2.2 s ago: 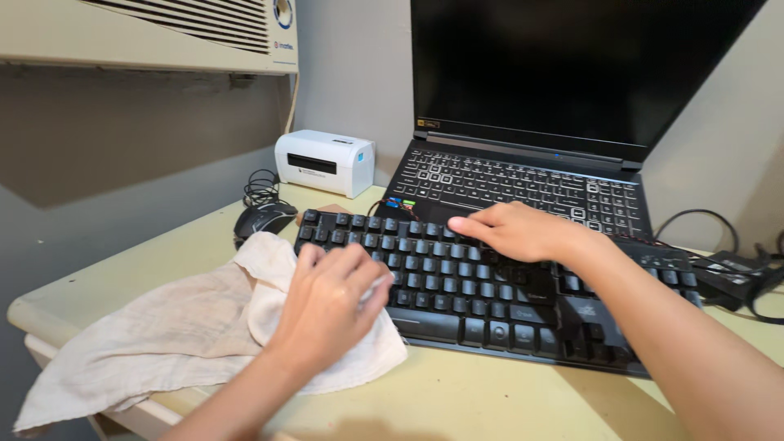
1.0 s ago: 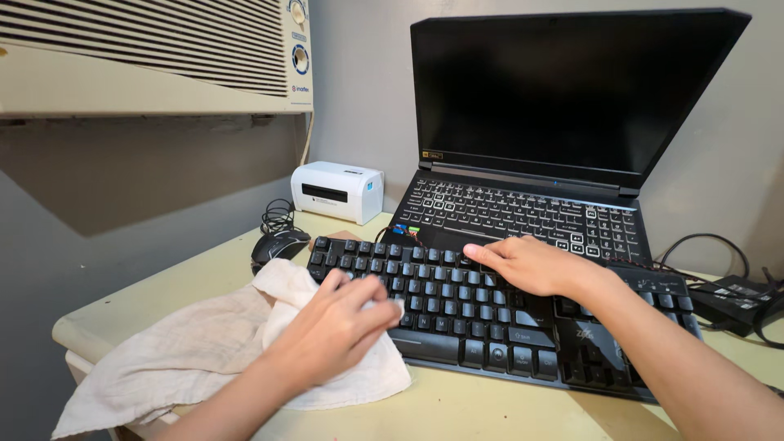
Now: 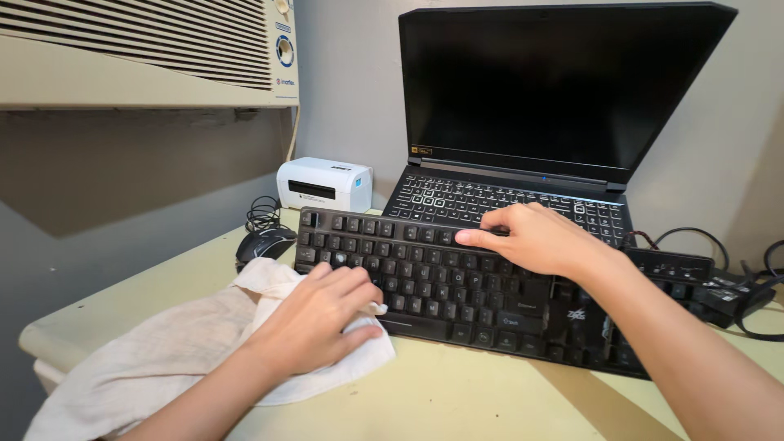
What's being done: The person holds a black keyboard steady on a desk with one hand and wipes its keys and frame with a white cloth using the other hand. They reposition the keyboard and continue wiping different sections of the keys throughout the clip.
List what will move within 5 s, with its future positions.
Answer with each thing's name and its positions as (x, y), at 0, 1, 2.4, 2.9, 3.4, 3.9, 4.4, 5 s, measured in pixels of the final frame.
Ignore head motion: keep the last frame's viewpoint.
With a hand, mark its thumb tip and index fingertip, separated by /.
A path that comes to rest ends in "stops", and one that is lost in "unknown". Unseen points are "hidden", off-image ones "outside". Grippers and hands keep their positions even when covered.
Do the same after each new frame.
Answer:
white cloth: (208, 349) (227, 349) (217, 348) (249, 346) (234, 354) (258, 350) (267, 351) (288, 345)
left hand: (375, 335)/(371, 311) (370, 264)/(369, 255) (364, 274)/(366, 267) (451, 330)/(464, 323) (342, 316)/(357, 302) (472, 348)/(486, 343) (358, 342)/(366, 335) (464, 364)/(470, 357)
right hand: (455, 240)/(490, 248) (466, 227)/(490, 250) stops

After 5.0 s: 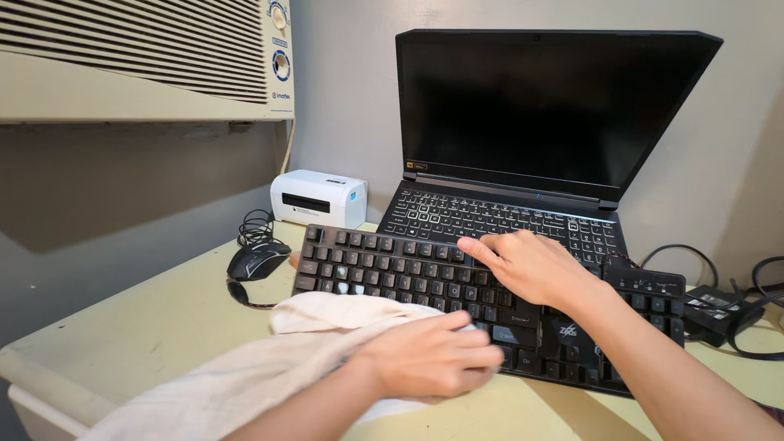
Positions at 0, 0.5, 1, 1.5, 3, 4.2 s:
white cloth: (288, 365) (294, 364) (303, 362) (297, 362) (288, 369) (293, 372)
left hand: (465, 384)/(471, 377) (450, 362)/(462, 352) (471, 368)/(477, 358) (474, 371)/(475, 367) (463, 355)/(493, 342) (458, 368)/(492, 357)

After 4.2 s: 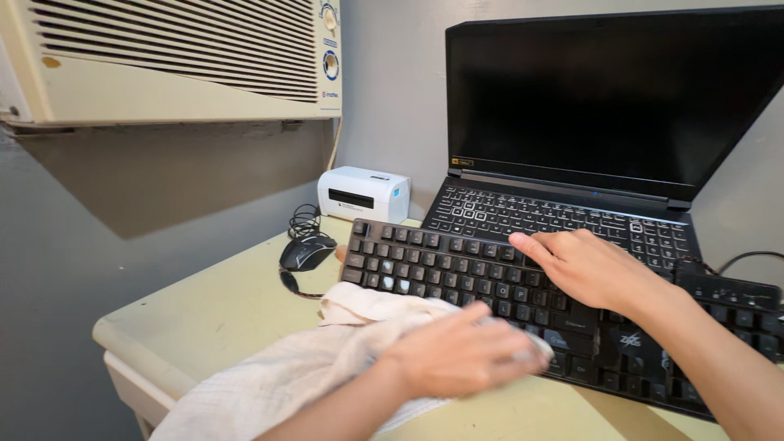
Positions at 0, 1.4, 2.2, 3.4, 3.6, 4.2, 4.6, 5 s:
black keyboard: (551, 312) (540, 307) (539, 308) (533, 307) (536, 308) (527, 305) (544, 311) (547, 313)
white cloth: (337, 361) (297, 346) (303, 348) (365, 329) (358, 325) (357, 322) (370, 317) (351, 343)
left hand: (504, 369)/(541, 361) (412, 323)/(441, 306) (444, 335)/(467, 318) (509, 360)/(519, 356) (475, 352)/(484, 344) (504, 339)/(518, 327) (489, 256)/(480, 243) (421, 327)/(421, 278)
right hand: (515, 239)/(533, 260) (512, 237)/(528, 256) (511, 236)/(528, 259) (512, 236)/(535, 269) (511, 235)/(533, 267) (506, 243)/(530, 266) (494, 296)/(530, 255) (498, 272)/(527, 258)

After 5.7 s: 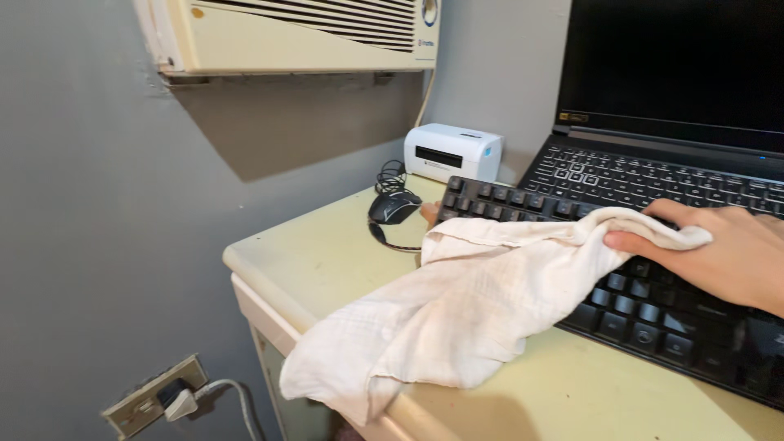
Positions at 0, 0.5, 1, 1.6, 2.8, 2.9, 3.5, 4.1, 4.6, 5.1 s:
black keyboard: (643, 282) (665, 294) (658, 294) (648, 292) (644, 284) (650, 289) (643, 285) (628, 287) stops
white cloth: (459, 300) (463, 304) (529, 289) (535, 283) (454, 300) (468, 298) (522, 285) (590, 316) outside outside
right hand: (618, 246)/(658, 248) (610, 239)/(646, 234) (605, 239)/(648, 240) (619, 230)/(662, 254) (669, 205)/(656, 208) (669, 201)/(658, 205) (621, 238)/(658, 199) (639, 217)/(664, 222) outside outside/(777, 196)

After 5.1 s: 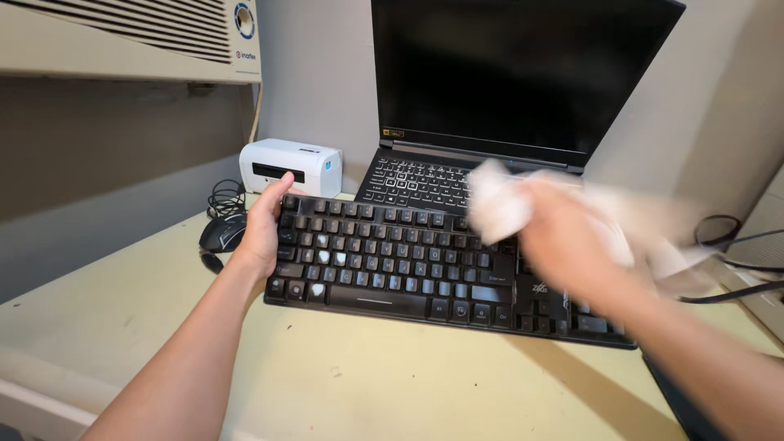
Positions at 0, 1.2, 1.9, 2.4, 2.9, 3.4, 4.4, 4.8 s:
white cloth: (582, 220) (608, 350) (691, 419) stops
left hand: (285, 176)/(305, 199) (296, 192)/(307, 201) (297, 187)/(303, 199) (296, 194)/(302, 202) (300, 191)/(300, 205) (300, 192)/(300, 206) stops
right hand: (530, 203)/(522, 189) (434, 382)/(417, 319) (513, 261)/(519, 237) (403, 229)/(418, 205) (437, 266)/(441, 239) (488, 322)/(489, 293) (481, 190)/(487, 159) (419, 200)/(434, 226)

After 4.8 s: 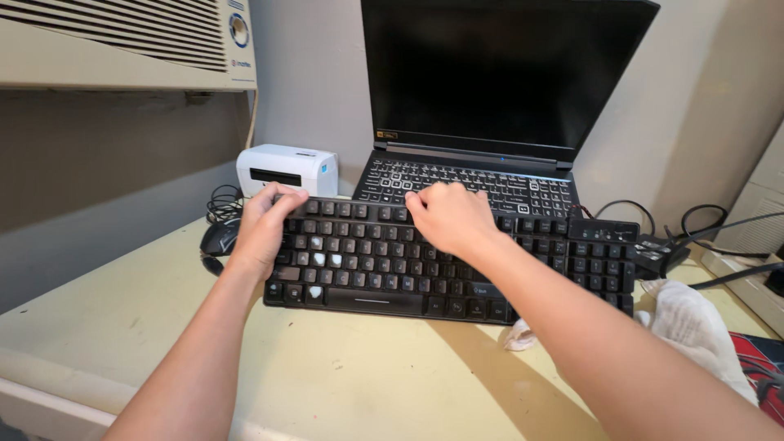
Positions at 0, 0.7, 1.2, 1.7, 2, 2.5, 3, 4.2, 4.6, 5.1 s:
black keyboard: (450, 263) (437, 266) (434, 265) (436, 270) (433, 271) (436, 271) (437, 274) (436, 275) (440, 275) (465, 233)
white cloth: (674, 333) (674, 333) (662, 320) (585, 210) (595, 231) (558, 235) (559, 213) (691, 328) (703, 319) (748, 317)
left hand: (300, 195)/(299, 204) (294, 197)/(297, 200) (296, 197)/(296, 201) (298, 202)/(299, 207) (297, 204)/(298, 209) (297, 201)/(299, 206) (298, 202)/(298, 208) (291, 207)/(296, 213) (296, 207)/(300, 214) (302, 172)/(309, 182)
right hand: (413, 196)/(428, 221) (552, 236)/(567, 218) (667, 244)/(653, 248) (533, 219)/(533, 206) (525, 264)/(521, 245) (522, 307)/(521, 296) (482, 252)/(481, 250) (634, 262)/(629, 272) (632, 253)/(611, 260) (687, 192)/(648, 201)

